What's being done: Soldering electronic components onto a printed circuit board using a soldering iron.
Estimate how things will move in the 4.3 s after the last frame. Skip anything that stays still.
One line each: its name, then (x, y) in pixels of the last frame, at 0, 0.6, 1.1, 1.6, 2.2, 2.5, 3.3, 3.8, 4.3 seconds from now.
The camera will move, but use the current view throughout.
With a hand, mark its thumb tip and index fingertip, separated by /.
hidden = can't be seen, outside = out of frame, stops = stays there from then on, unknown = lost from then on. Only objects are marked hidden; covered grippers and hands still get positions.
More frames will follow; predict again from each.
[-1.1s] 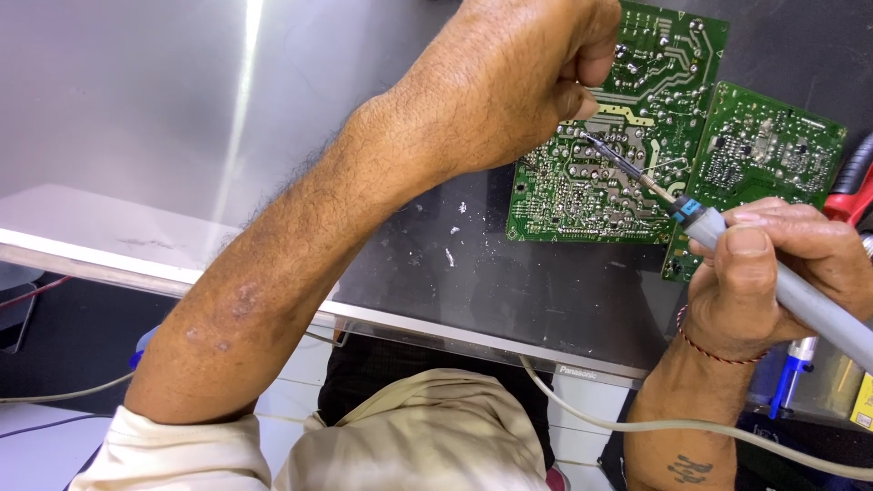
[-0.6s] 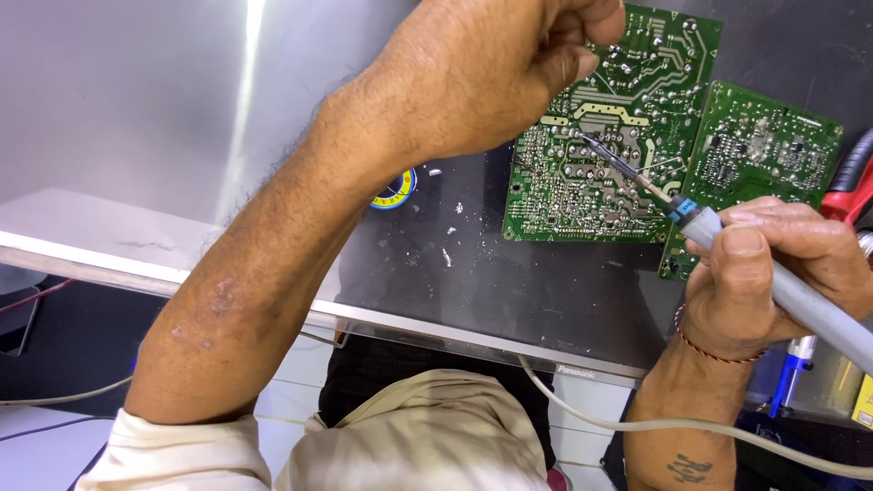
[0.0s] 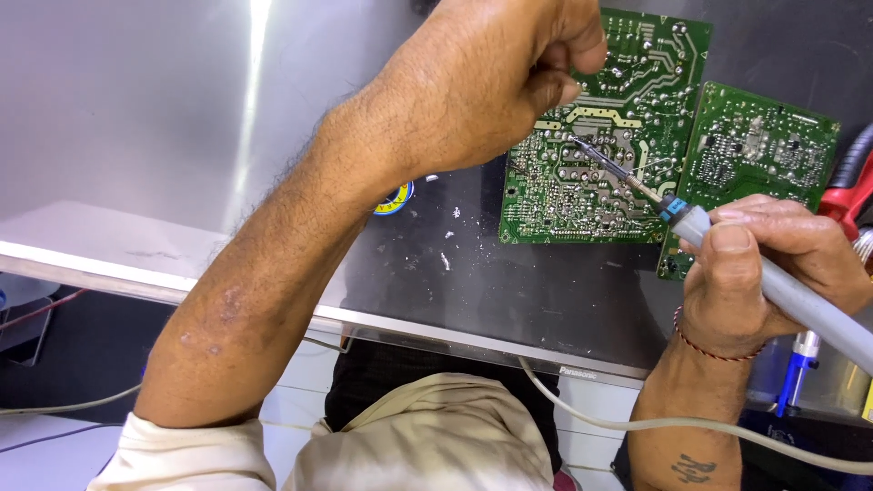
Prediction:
thin solder wire: (565, 120) (575, 128) (572, 129) (573, 130) (387, 117) stops
left hand: (558, 89)/(578, 73) (528, 93)/(569, 106) (530, 98)/(572, 104) (542, 95)/(581, 99) (539, 95)/(570, 105) (542, 101)/(571, 108) (545, 102)/(575, 104) (543, 103)/(577, 103) (539, 94)/(571, 103)
right hand: (731, 224)/(744, 233) (739, 222)/(746, 229) (734, 219)/(741, 226) (738, 220)/(748, 225) (736, 219)/(747, 227) (733, 221)/(744, 229) (725, 220)/(750, 278) (727, 225)/(750, 233) (730, 225)/(743, 224)

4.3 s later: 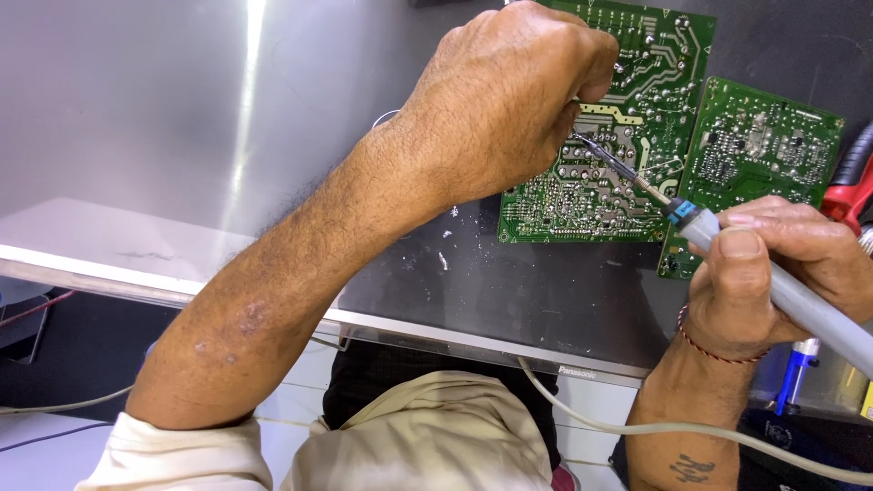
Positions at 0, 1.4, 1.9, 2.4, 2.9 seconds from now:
grey soldering iron: (739, 256) (748, 228) stops
left hand: (539, 91)/(572, 100) (531, 96)/(575, 95) (519, 95)/(568, 99) (531, 101)/(574, 99) (526, 107)/(579, 103)
right hand: (733, 224)/(747, 223) (749, 195)/(780, 202) (750, 199)/(773, 208) stops

